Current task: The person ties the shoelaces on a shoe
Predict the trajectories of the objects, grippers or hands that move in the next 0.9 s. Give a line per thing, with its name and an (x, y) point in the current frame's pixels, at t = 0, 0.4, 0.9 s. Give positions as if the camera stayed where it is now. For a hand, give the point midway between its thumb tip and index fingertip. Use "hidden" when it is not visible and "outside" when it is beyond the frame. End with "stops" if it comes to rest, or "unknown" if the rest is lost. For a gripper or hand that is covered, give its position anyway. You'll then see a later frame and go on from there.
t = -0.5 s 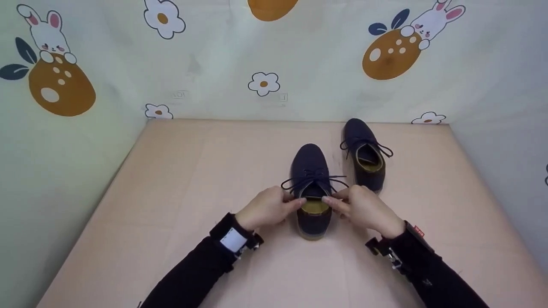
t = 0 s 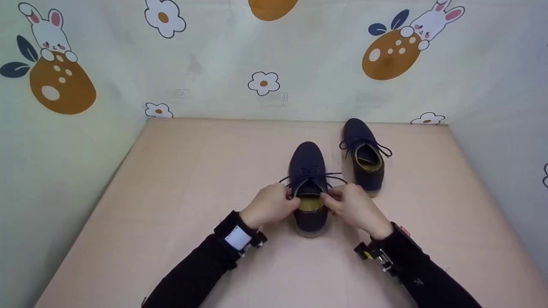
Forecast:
navy lace-up shoe: (309, 187) (303, 164) (293, 148)
left hand: (289, 207) (285, 182) (279, 161)
right hand: (323, 204) (314, 177) (302, 159)

